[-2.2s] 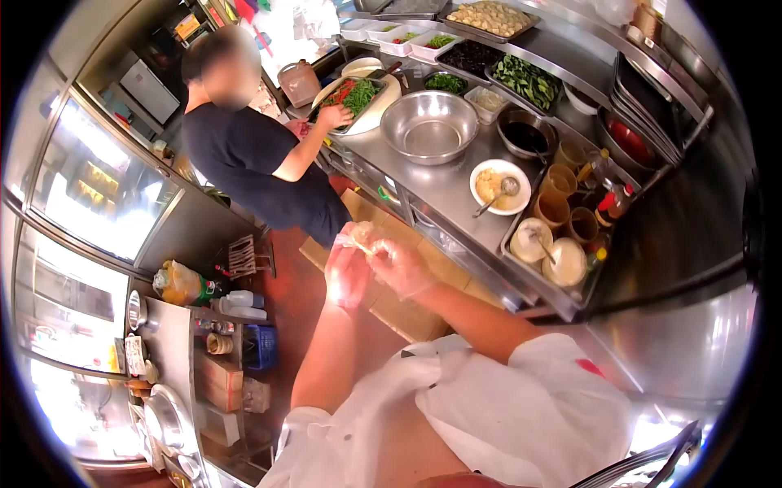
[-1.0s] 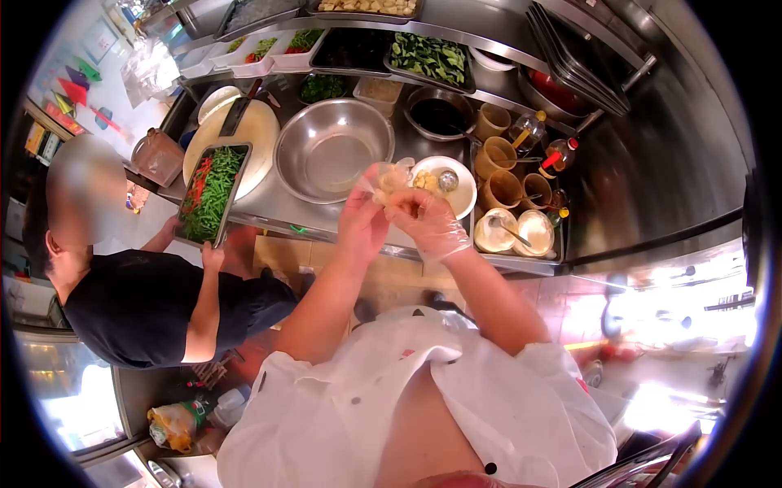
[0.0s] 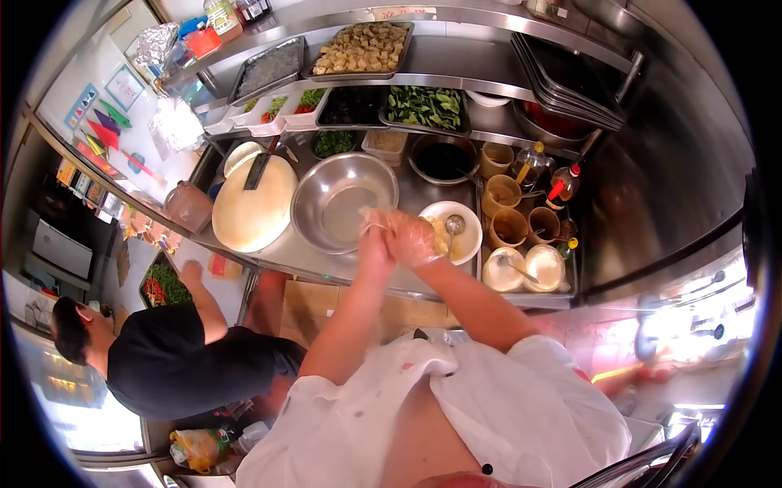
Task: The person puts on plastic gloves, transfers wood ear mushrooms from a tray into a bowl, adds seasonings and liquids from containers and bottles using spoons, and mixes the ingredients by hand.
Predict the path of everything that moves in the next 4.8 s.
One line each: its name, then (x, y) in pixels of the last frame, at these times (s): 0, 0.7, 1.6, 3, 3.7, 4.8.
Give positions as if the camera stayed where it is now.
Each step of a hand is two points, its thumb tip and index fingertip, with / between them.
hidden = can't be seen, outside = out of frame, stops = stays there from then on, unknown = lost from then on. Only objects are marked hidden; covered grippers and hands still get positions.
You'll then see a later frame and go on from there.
left hand: (371, 214)/(386, 208) (345, 211)/(377, 202) (324, 188)/(356, 176) (252, 171)/(277, 159) (283, 199)/(335, 202) (310, 173)/(326, 179)
right hand: (389, 226)/(394, 227) (371, 245)/(377, 249) (346, 259)/(348, 259) (295, 261)/(299, 262) (328, 227)/(309, 240) (359, 241)/(354, 245)

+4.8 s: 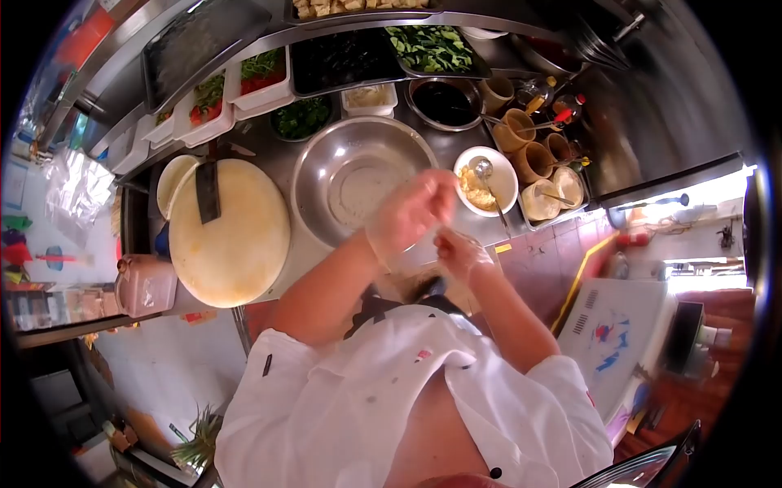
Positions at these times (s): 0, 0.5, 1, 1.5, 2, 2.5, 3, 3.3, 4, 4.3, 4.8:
rectangular metal tray: (346, 60) (346, 61) (333, 75) (321, 70) (323, 72) (335, 87) (334, 211) (308, 258) (315, 183) (345, 160) (336, 184)
left hand: (424, 181)/(454, 184) (346, 78)/(352, 84) (322, 103)/(327, 107) (314, 94)/(319, 97) (315, 95)/(322, 97) (330, 135)/(332, 137) (322, 289)/(324, 296) (264, 319)/(269, 314) (294, 159)/(271, 161) (358, 123)/(329, 125) (308, 211)/(280, 209)
right hand: (444, 232)/(436, 239) (510, 288)/(508, 293) (497, 275)/(494, 273) (473, 252)/(472, 253) (446, 142)/(451, 123) (415, 97)/(414, 98) (452, 140)/(446, 137) (466, 232)/(459, 226) (544, 288)/(540, 283) (549, 268)/(542, 264) (530, 241)/(522, 237)

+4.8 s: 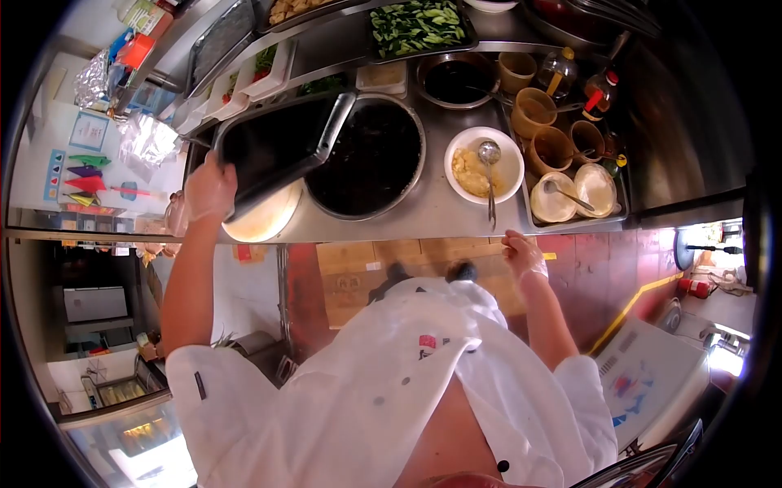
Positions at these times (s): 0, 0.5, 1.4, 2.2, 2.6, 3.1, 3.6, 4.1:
rectangular metal tray: (281, 149) (250, 198) (259, 177) stops
large steel mixing bowl: (363, 156) (363, 156) (363, 156) (384, 136) stops
metal ladle: (494, 94) (494, 94) (494, 94) (475, 71) (482, 88) (455, 79) (357, 82) (386, 129)
left hand: (230, 165)/(218, 163) (230, 244)/(234, 251) (320, 198)/(323, 199) (338, 186)/(336, 191) (339, 182)/(341, 187) stops
right hand: (511, 239)/(507, 233) (405, 200)/(401, 195) (472, 148)/(473, 153) (469, 61)/(472, 65) (483, 76)/(480, 83) (467, 72)/(470, 76) (382, 110)/(372, 97) (407, 141)/(398, 129)

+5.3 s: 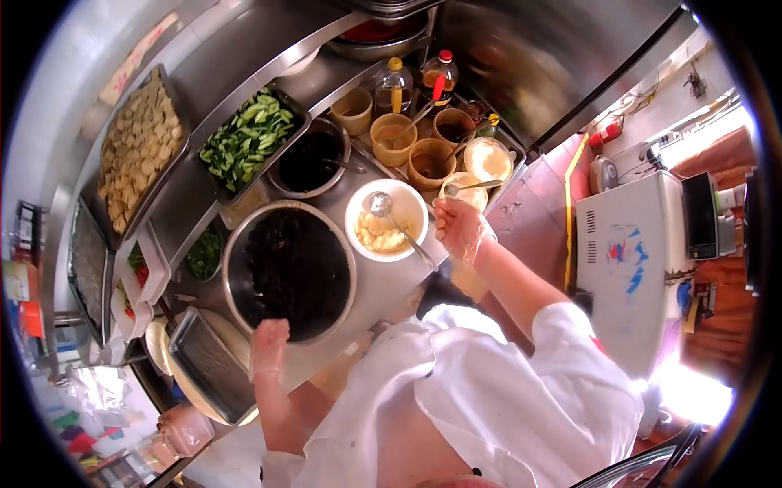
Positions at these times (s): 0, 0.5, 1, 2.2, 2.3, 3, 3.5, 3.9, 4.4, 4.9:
yellow-capped oil bottle: (393, 89) (399, 87) (390, 84) (232, 335) (235, 320) (205, 286) (250, 336) (297, 298) (410, 71) (407, 85)
left hand: (284, 326)/(284, 330) (408, 94)/(396, 96) (390, 90)/(375, 89) (294, 312)/(275, 312) (300, 298)/(280, 297) (271, 264)/(253, 264) (247, 302)/(242, 317) (271, 301)/(281, 300) (409, 84)/(400, 74) (410, 90)/(400, 88)
right hand: (445, 200)/(438, 204) (538, 209)/(537, 212) (563, 264)/(563, 266) (542, 289)/(544, 296) (545, 291)/(546, 298) (547, 285)/(545, 293) (538, 278)/(537, 287) (541, 293)/(540, 300) (559, 292)/(555, 294) (581, 267)/(581, 273)

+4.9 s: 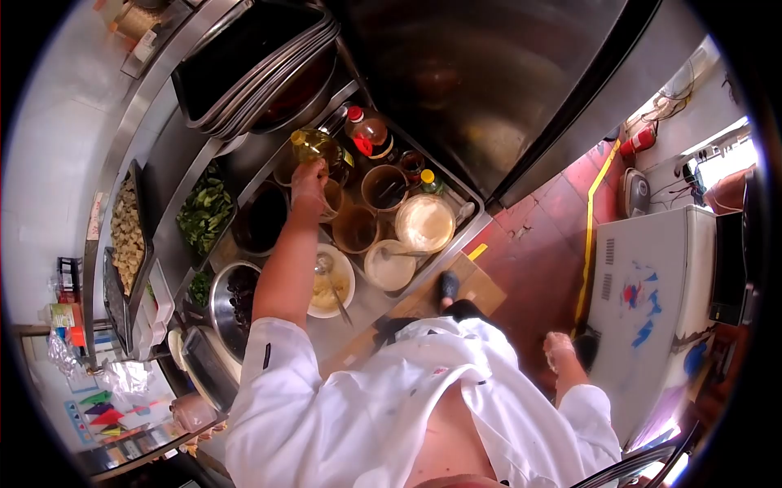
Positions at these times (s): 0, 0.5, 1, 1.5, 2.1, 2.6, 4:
red-capped dark sauce bottle: (368, 132) (368, 133) (364, 131) (212, 299) (220, 374) (224, 372) (217, 369)
left hand: (320, 162)/(315, 158) (368, 151)/(363, 150) (351, 136)/(347, 132) (189, 306)/(197, 300) (232, 354)/(225, 360) (231, 348)/(222, 351) (215, 338)/(210, 348)
right hand: (548, 337)/(545, 344) (542, 325)/(540, 331) (539, 367)/(540, 364) (530, 313)/(526, 318) (496, 355)/(494, 363) (499, 349)/(496, 356) (480, 348)/(478, 352)

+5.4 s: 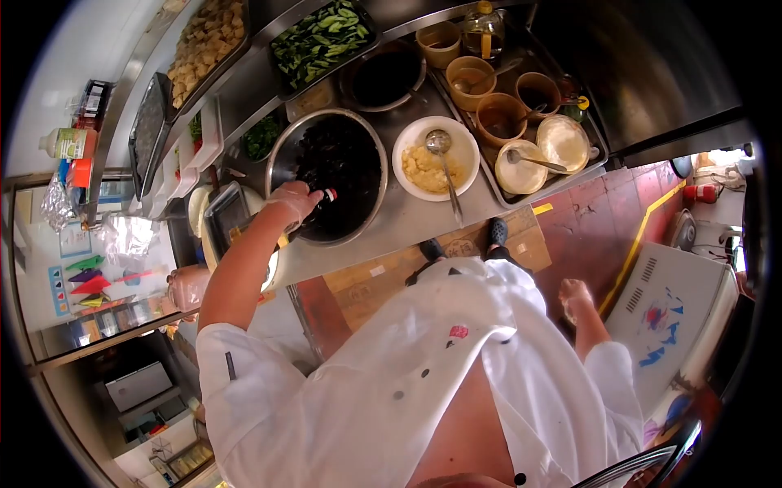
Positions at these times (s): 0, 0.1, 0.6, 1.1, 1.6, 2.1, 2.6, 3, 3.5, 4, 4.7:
large steel mixing bowl: (326, 176) (326, 176) (326, 176) (326, 176) (326, 176) (326, 176) (326, 176) (326, 176) (323, 180) (360, 201) (416, 159)
red-capped dark sauce bottle: (287, 224) (291, 216) (273, 236) (271, 259) (404, 101) (558, 20) (536, 41) stops
small metal seasoning spoon: (529, 113) (529, 113) (529, 113) (529, 113) (529, 113) hidden hidden hidden (517, 120) stops
left hand: (320, 191)/(302, 200) (321, 179)/(303, 189) (285, 188)/(275, 208) (237, 243)/(249, 257) (387, 112)/(395, 101) (578, 12)/(567, 12) (566, 51)/(555, 52) (415, 210)/(415, 205) (320, 238)/(323, 232) (319, 268)/(319, 255) (351, 205)/(344, 199)
right hand: (567, 281)/(560, 290) (567, 283)/(560, 291) (562, 299)/(557, 306) (557, 283)/(552, 290) (564, 311)/(562, 311) (604, 296)/(600, 302) (635, 230)/(630, 229) (548, 137)/(557, 118) (514, 114)/(521, 116) (522, 112)/(524, 117) (535, 116)/(534, 113)

